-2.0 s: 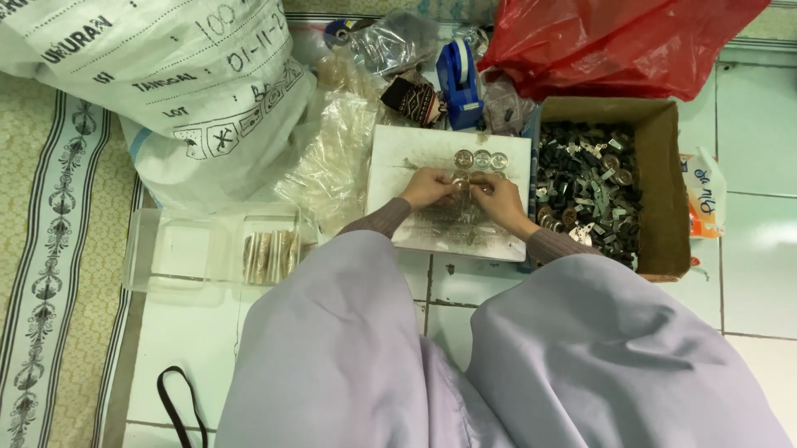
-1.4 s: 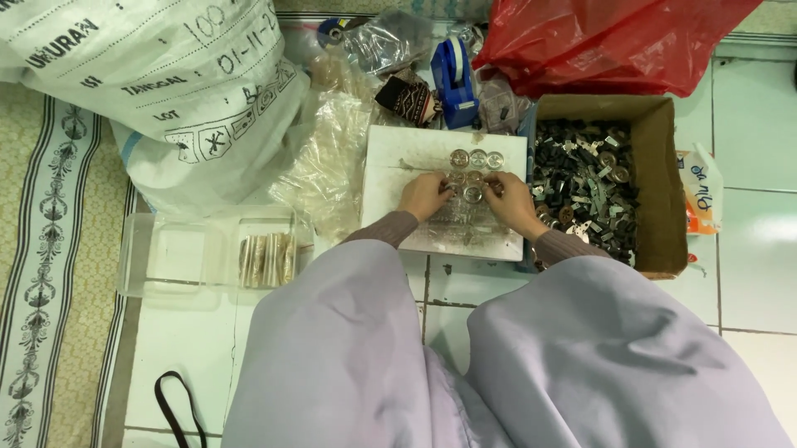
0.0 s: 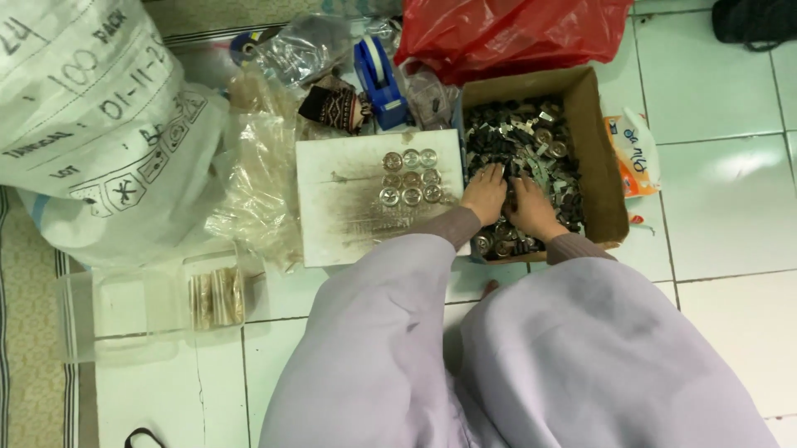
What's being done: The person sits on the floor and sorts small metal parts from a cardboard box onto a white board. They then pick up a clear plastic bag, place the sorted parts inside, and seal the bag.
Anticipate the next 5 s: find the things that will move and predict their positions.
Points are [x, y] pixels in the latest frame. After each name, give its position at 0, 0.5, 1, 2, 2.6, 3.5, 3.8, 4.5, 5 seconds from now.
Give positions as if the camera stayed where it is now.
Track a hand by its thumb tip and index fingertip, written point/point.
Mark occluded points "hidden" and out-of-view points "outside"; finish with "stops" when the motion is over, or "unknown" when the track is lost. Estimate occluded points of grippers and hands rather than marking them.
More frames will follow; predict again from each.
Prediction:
round silver metal disc: hidden hidden hidden hidden [476, 162] [383, 179] [375, 169] stops
left hand: [498, 201]/[503, 182] [483, 211]/[482, 204] [491, 205]/[490, 197] [501, 205]/[499, 199] [474, 163]/[470, 163] [381, 180]/[372, 177] [370, 175]/[358, 165] [271, 196]/[245, 184] [258, 197]/[240, 182]
right hand: [506, 207]/[512, 178] [509, 231]/[499, 203] [508, 208]/[504, 202] [500, 203]/[504, 196] [480, 164]/[483, 162] [416, 195]/[407, 176] [398, 198]/[390, 172] [283, 204]/[272, 181] [280, 201]/[273, 183]

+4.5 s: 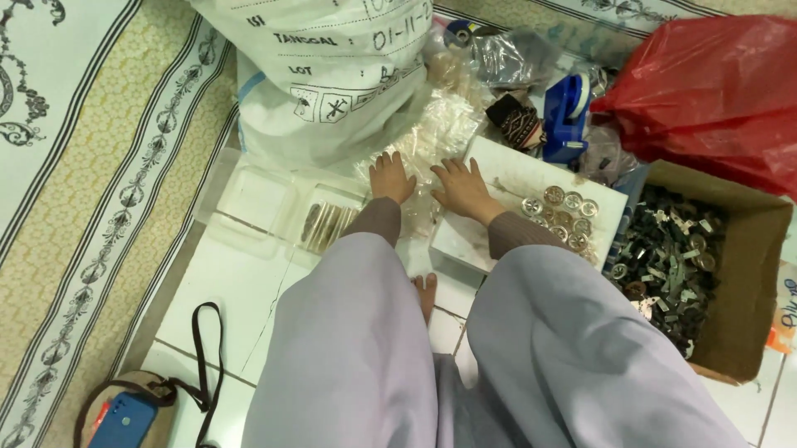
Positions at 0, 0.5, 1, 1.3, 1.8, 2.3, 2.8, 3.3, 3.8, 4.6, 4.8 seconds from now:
clear plastic bag: [430, 156] [418, 153] [453, 109] [482, 123] [527, 190] [524, 186] [511, 188] [515, 190] [519, 193] [549, 165] [560, 153]
round silver metal disc: [532, 207] [532, 207] [532, 207] [532, 207] [532, 207] [532, 207] [526, 207] [552, 180] [558, 175] [588, 146] [596, 147]
left hand: [412, 177]/[396, 156] [405, 174]/[395, 152] [437, 109]/[438, 102] [452, 125]/[450, 120] [554, 193]/[536, 176] [539, 159]/[532, 159] [541, 173]/[527, 169] [545, 168]/[530, 175] [546, 172]/[542, 161] [568, 145]/[566, 135] [562, 136]/[563, 128]
right hand: [433, 193]/[433, 168] [427, 188]/[426, 169] [465, 150]/[461, 148] [534, 165]/[530, 165] [543, 153]/[533, 156] [574, 158]/[545, 163] [524, 220]/[526, 200] [544, 179]/[550, 180] [553, 170]/[556, 172] [585, 146]/[584, 149] [589, 147]/[600, 144]

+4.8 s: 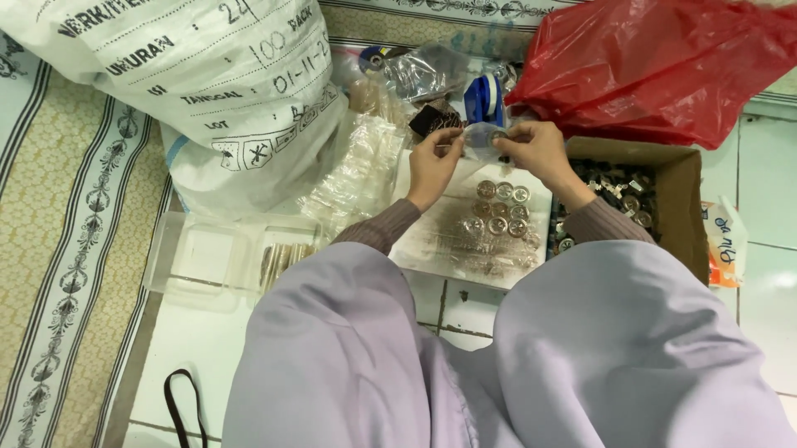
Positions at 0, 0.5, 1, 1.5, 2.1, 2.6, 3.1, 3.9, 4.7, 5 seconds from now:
clear plastic bag: [463, 156] [445, 107] [421, 122] [420, 182] [419, 183] [421, 180] [424, 180] [451, 144] [454, 184] [453, 182]
round silver metal disc: [497, 142] [454, 154] [416, 165] [382, 175] [379, 175] [378, 175] [379, 176] hidden hidden hidden
round coppery metal disc: [486, 189] [486, 189] [484, 193] [481, 194] [482, 203] [482, 206] [484, 190] hidden hidden hidden
round coppery metal disc: [482, 209] [482, 209] hidden hidden hidden hidden hidden [478, 214] [516, 183] [505, 189]
left hand: [463, 139]/[463, 131] [453, 116]/[451, 114] [456, 120]/[452, 116] [467, 189]/[465, 185] [464, 185]/[462, 182] [462, 182]/[461, 179] [464, 180]/[464, 176] [464, 142]/[463, 136] [479, 179]/[477, 175] [477, 175]/[476, 172]
right hand: [491, 144]/[502, 138] [494, 117]/[495, 98] [491, 200]/[491, 183] [482, 206]/[487, 183] [482, 212]/[489, 196] [479, 218]/[484, 209] [486, 188]/[493, 183] [471, 230]/[475, 215] [503, 177]/[512, 177] [494, 192]/[502, 179]

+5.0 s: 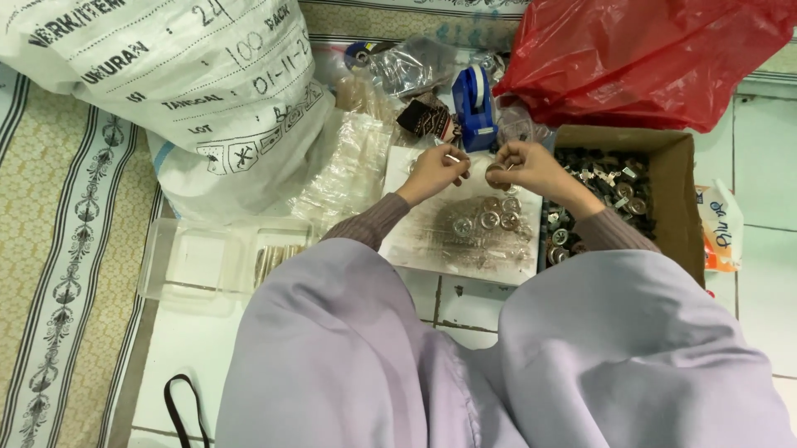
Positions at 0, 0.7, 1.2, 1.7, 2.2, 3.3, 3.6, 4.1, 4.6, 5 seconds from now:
clear plastic bag: [446, 172] [403, 120] [441, 188] [441, 182] [453, 180] [448, 182] [444, 180] [396, 128] [444, 176] [445, 177]
round silver metal disc: [462, 227] [462, 227] [463, 228] [521, 164] [499, 157] hidden hidden hidden hidden hidden
round silver metal disc: [496, 185] [496, 185] [496, 185] [496, 185] [496, 185] [521, 167] [486, 183] hidden hidden hidden
round silver metal disc: [489, 219] [489, 219] [489, 219] [489, 219] [489, 219] [489, 219] [489, 219] [489, 219] [489, 217] [513, 185]
left hand: [469, 164]/[468, 161] [391, 124]/[388, 121] [474, 181]/[474, 177] [468, 171]/[466, 168] [445, 151]/[439, 157] [474, 183]/[471, 178] [473, 174]/[472, 171] [379, 120]/[379, 127] [479, 179]/[476, 174] [476, 179]/[473, 176]
right hand: [486, 179]/[494, 167] [479, 206]/[482, 197] [468, 240]/[466, 216] [515, 161]/[524, 158] [493, 155]/[495, 153] [522, 168]/[524, 166] [490, 186]/[493, 180] [503, 182]/[506, 175] [484, 234]/[487, 207] [511, 184]/[517, 184]

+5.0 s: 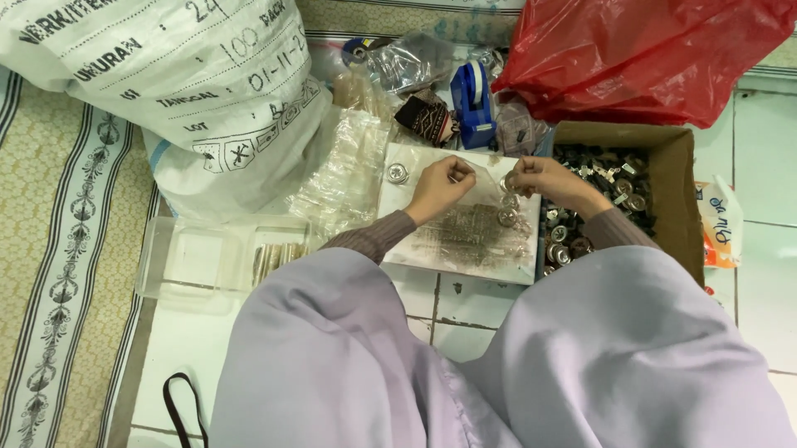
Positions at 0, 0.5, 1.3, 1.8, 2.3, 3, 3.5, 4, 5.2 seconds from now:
clear plastic bag: [442, 174] [442, 171] [449, 172] [451, 177] [445, 178] [445, 147] [446, 173] [446, 175] [433, 148]
round silver metal disc: [511, 182] [488, 173] hidden hidden hidden hidden hidden hidden hidden
round coppery metal disc: hidden hidden [490, 205] [509, 175] [486, 166] hidden hidden hidden hidden
left hand: [473, 176]/[471, 173] [468, 172]/[467, 168] [457, 164]/[453, 162] [470, 163]/[464, 164] [469, 163]/[464, 163] [446, 142]/[441, 139] [477, 180]/[472, 178] [466, 177]/[472, 178] [424, 110]/[415, 117]
right hand: [509, 181]/[515, 180] [480, 175]/[485, 166] [486, 213]/[493, 187] [502, 174]/[510, 174] [483, 173]/[493, 165] [504, 194]/[519, 179] [495, 191]/[511, 174] [494, 173]/[503, 169] [509, 201]/[511, 187]

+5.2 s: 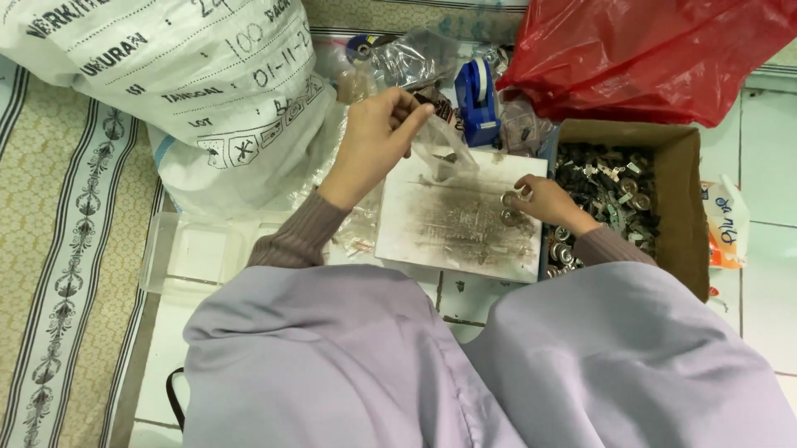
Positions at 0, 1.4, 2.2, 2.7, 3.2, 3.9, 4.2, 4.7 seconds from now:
clear plastic bag: [438, 147] [456, 186] [481, 180] [491, 198] [474, 189] [476, 134] [465, 132] [474, 135]
round silver metal disc: [509, 199] [488, 196] hidden hidden hidden hidden hidden hidden
round silver metal disc: [511, 217] [511, 217] [503, 211] [531, 166] [499, 183] hidden hidden hidden
left hand: [430, 109]/[421, 116] [479, 175]/[472, 179] [476, 153]/[466, 161] [496, 184]/[487, 190] [486, 172]/[480, 183] [463, 137]/[473, 156] [442, 112]/[451, 111] [462, 124]/[473, 120]
right hand: [513, 202]/[516, 187] [490, 203]/[491, 188] [495, 222]/[505, 202] [524, 160]/[530, 162] [500, 187]/[501, 178] [456, 215]/[467, 160] [466, 187]/[453, 184] [486, 187]/[468, 180]

